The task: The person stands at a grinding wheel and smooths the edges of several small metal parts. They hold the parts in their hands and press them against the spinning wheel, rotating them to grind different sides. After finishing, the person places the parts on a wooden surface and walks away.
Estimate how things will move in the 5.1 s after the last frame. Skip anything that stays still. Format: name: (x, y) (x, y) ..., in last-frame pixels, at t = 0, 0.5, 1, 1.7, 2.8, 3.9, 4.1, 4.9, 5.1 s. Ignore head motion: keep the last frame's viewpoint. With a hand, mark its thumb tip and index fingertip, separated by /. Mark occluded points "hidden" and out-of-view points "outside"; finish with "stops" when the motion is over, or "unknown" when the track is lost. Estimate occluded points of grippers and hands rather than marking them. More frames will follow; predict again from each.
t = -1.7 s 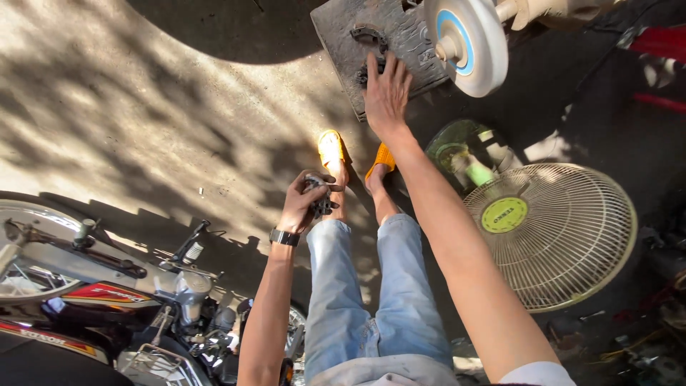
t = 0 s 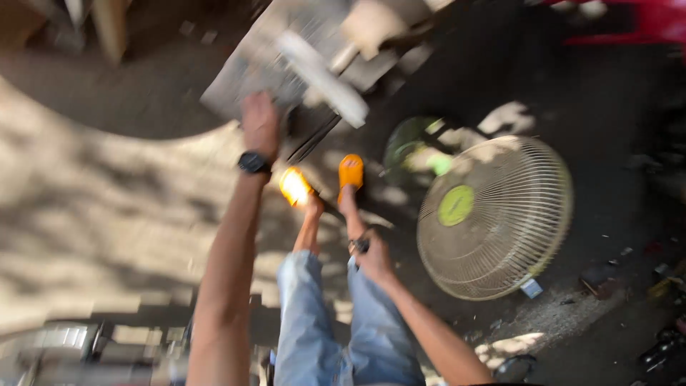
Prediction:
curved metal clutch shoe with orange lining: (360, 246) hidden hidden (402, 206) (382, 118) (385, 120) (386, 127) (385, 117) (385, 126)
curved metal clutch shoe with orange lining: (360, 246) hidden hidden (375, 201) (326, 242) (325, 261) (331, 252) (331, 256) (336, 261)
curved metal clutch shoe with orange lining: (360, 246) hidden hidden (375, 201) (326, 242) (325, 261) (331, 252) (331, 256) (336, 261)
left hand: (267, 116)/(268, 99) (280, 128)/(260, 106) (343, 205)/(347, 216) (392, 191)/(388, 188) (342, 232)/(340, 229) (336, 249)/(336, 246) (350, 245)/(341, 238) (349, 248)/(343, 247) (353, 254)/(346, 250)

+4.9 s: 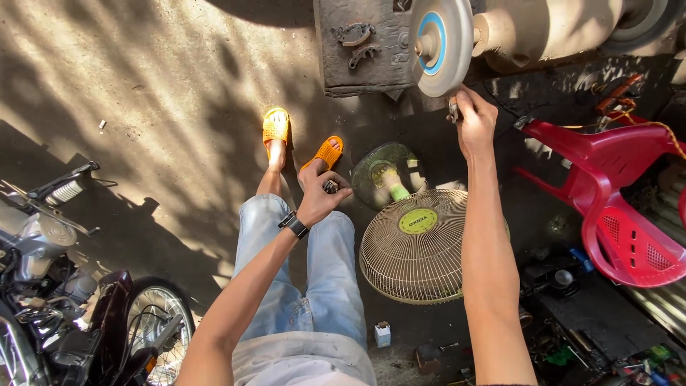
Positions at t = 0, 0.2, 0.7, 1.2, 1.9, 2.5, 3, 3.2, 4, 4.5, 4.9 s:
curved metal clutch shoe with orange lining: (453, 107) (454, 112) (461, 142) (451, 96) (441, 177) (449, 145) (454, 92) (451, 98) (457, 113) (459, 86) (458, 102)
curved metal clutch shoe with orange lining: (330, 187) (335, 191) (340, 189) (330, 191) (360, 179) (385, 169) (330, 184) (323, 186) (316, 181) (311, 175) (311, 176)
curved metal clutch shoe with orange lining: (330, 187) (335, 191) (340, 189) (330, 191) (360, 179) (385, 169) (330, 184) (323, 186) (316, 181) (311, 175) (311, 176)
left hand: (351, 189)/(347, 184) (354, 195)/(351, 188) (357, 191)/(357, 181) (347, 195)/(346, 194) (430, 204)/(435, 198) (404, 152)/(402, 154) (348, 175)/(348, 171) (338, 177)/(339, 172) (339, 181)/(332, 171) (337, 184)/(329, 165) (337, 173)/(330, 174)
right hand: (458, 91)/(454, 83) (460, 105)/(456, 94) (478, 139)/(470, 126) (451, 78)/(452, 96) (452, 183)/(442, 171) (459, 147)/(457, 141) (452, 80)/(442, 84) (454, 88)/(448, 85) (465, 109)/(462, 101) (454, 74)/(447, 84) (462, 91)/(458, 85)

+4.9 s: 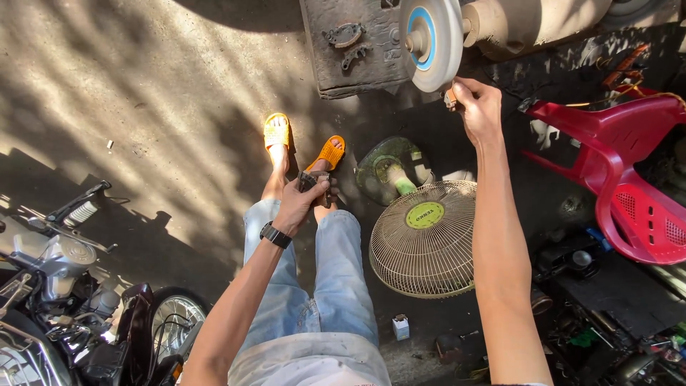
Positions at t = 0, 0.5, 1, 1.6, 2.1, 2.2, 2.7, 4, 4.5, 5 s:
curved metal clutch shoe with orange lining: (451, 98) (419, 179) (415, 175) (385, 181) (336, 194) (329, 190) (327, 185) (355, 177) (359, 183) (355, 189)
curved metal clutch shoe with orange lining: (311, 183) (365, 175) (396, 175) (441, 138) (447, 93) (447, 97) (448, 99) (457, 133) (451, 98) (451, 103)
curved metal clutch shoe with orange lining: (311, 183) (365, 175) (396, 175) (385, 181) (336, 194) (329, 190) (327, 185) (355, 177) (359, 183) (355, 189)
left hand: (336, 179)/(330, 180) (370, 163)/(369, 165) (413, 174)/(403, 172) (403, 190)/(399, 174) (355, 196)/(333, 160) (348, 193)/(327, 157) (348, 185)/(340, 162) (369, 181)/(369, 176) (372, 186)/(371, 183) (368, 193)/(365, 188)
right hand: (455, 86)/(451, 80) (413, 182)/(416, 174) (410, 185)/(415, 175) (451, 138)/(450, 133) (442, 77)/(445, 95) (443, 80)/(439, 80) (449, 78)/(443, 73) (471, 127)/(456, 118) (455, 92)/(452, 81) (457, 92)/(451, 80)

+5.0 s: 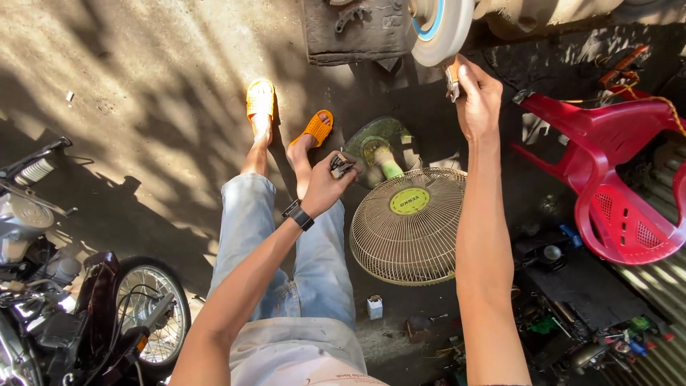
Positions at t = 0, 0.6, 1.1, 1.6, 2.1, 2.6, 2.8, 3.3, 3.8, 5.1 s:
curved metal clutch shoe with orange lining: (341, 166) (338, 167) (339, 165) (369, 151) (400, 137) (349, 163) (333, 173) (327, 166) (330, 166) (326, 171)
curved metal clutch shoe with orange lining: (452, 79) (455, 91) (446, 83) (434, 149) (422, 162) (456, 74) (448, 68) (447, 67) (452, 73) (453, 78)
curved metal clutch shoe with orange lining: (341, 166) (338, 167) (339, 165) (369, 151) (400, 137) (346, 164) (329, 175) (327, 166) (330, 166) (326, 171)
left hand: (354, 172)/(352, 166) (351, 170)/(352, 163) (359, 172)/(351, 157) (429, 180)/(441, 174) (418, 140)/(412, 136) (370, 165)/(356, 157) (353, 180)/(327, 145) (332, 168)/(330, 158) (334, 169)/(326, 144) (330, 171)/(326, 168)
right hand: (460, 67)/(455, 54) (468, 82)/(462, 72) (450, 68)/(445, 65) (451, 150)/(438, 133) (436, 166)/(432, 154) (459, 68)/(452, 61) (447, 49)/(438, 42) (443, 50)/(434, 54) (455, 56)/(445, 51) (461, 69)/(454, 60)

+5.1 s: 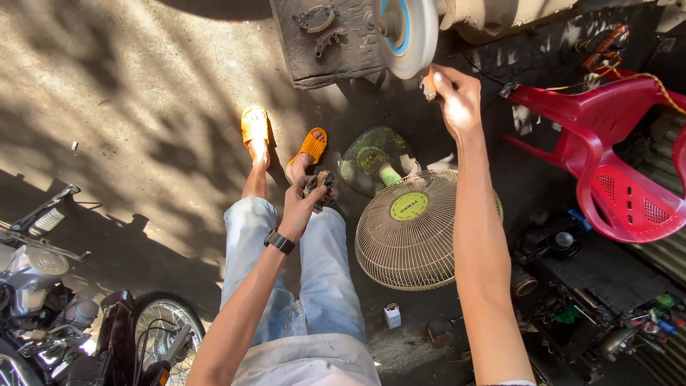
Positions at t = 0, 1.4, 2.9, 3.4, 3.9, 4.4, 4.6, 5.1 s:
curved metal clutch shoe with orange lining: (320, 187) (374, 166) (317, 188) (325, 187) (311, 187) (311, 186) (313, 183) (306, 185)
curved metal clutch shoe with orange lining: (429, 85) (413, 161) (317, 188) (325, 187) (311, 187) (311, 186) (313, 183) (306, 185)
curved metal clutch shoe with orange lining: (320, 187) (374, 166) (426, 82) (434, 104) (425, 84) (429, 99) (432, 90) (428, 89)
left hand: (324, 186)/(320, 183) (376, 172)/(372, 146) (329, 190)/(331, 170) (338, 191)/(340, 169) (323, 192)/(327, 169) (323, 192)/(327, 168) (323, 189)/(329, 167) (318, 191)/(322, 169)
right hand: (434, 76)/(427, 67) (418, 173)/(422, 152) (425, 59)/(416, 70) (446, 94)/(439, 86) (424, 60)/(416, 63) (436, 93)/(430, 81) (436, 83)/(433, 73) (431, 72)/(425, 64)

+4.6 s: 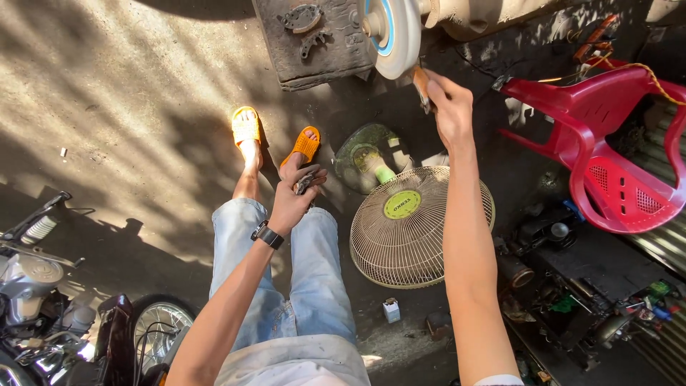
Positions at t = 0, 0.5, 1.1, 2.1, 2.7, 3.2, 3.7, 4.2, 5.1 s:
curved metal clutch shoe with orange lining: (304, 183) (297, 185) (313, 184) (346, 193) (385, 155) (357, 154) (306, 191) (297, 187) (287, 191)
curved metal clutch shoe with orange lining: (304, 183) (297, 185) (313, 184) (346, 193) (385, 155) (357, 154) (306, 191) (297, 187) (287, 191)
curved metal clutch shoe with orange lining: (422, 87) (418, 86) (428, 85) (424, 143) (402, 171) (421, 118) (411, 79) (419, 83) (418, 76)
left hand: (315, 189)/(320, 167) (310, 191)/(314, 169) (324, 189)/(327, 169) (351, 192)/(351, 179) (402, 161)/(399, 147) (380, 154)/(367, 145) (322, 190)/(321, 184) (314, 188)/(311, 180) (304, 189)/(301, 184)
right hand: (425, 81)/(422, 70) (420, 69)/(414, 61) (436, 80)/(430, 69) (440, 137)/(426, 125) (419, 167)/(410, 159) (427, 116)/(425, 106) (414, 69)/(403, 68) (417, 67)/(411, 59) (414, 61)/(409, 70)

